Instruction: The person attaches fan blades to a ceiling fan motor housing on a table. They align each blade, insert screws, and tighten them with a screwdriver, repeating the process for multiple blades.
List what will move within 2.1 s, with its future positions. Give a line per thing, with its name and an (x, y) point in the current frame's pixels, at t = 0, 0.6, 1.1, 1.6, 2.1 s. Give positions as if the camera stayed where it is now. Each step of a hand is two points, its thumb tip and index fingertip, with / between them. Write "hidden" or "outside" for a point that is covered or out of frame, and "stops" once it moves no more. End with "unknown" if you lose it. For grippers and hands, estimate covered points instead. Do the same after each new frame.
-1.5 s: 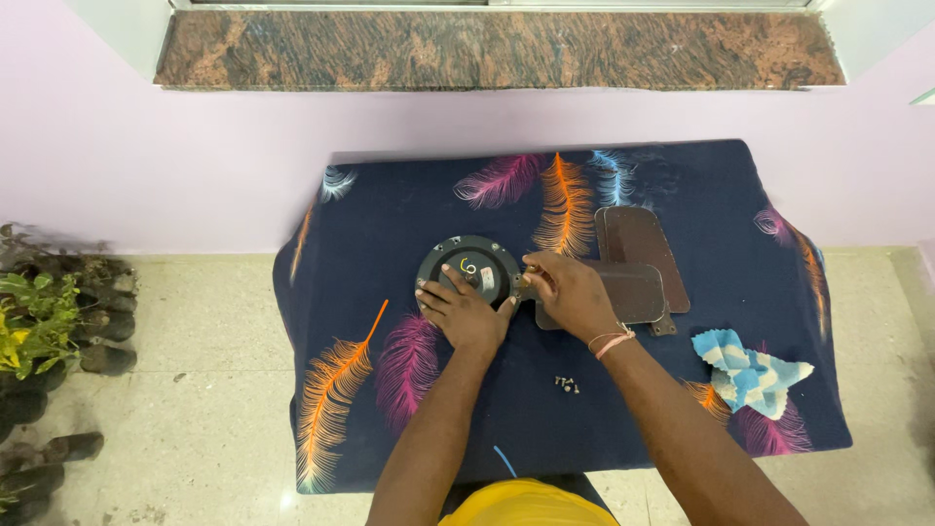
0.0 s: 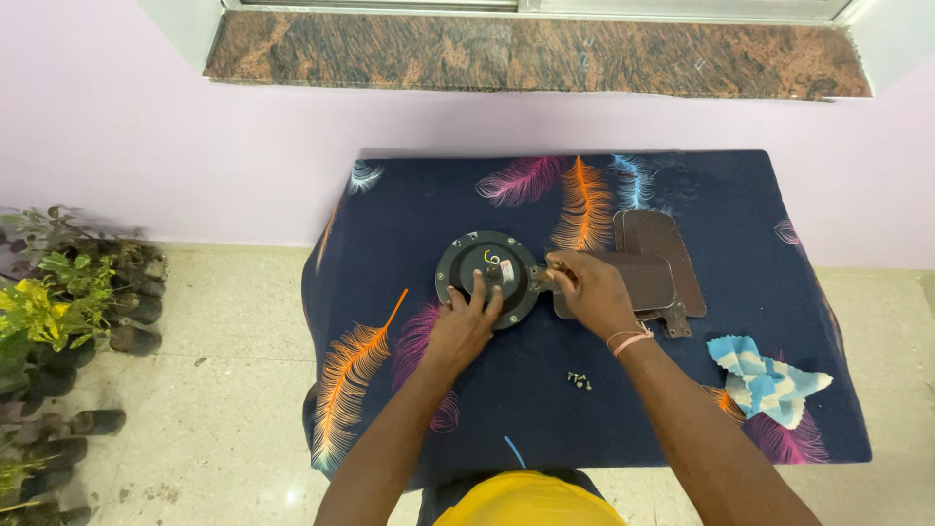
left hand: (491, 338)/(495, 289) (506, 316)/(524, 285) stops

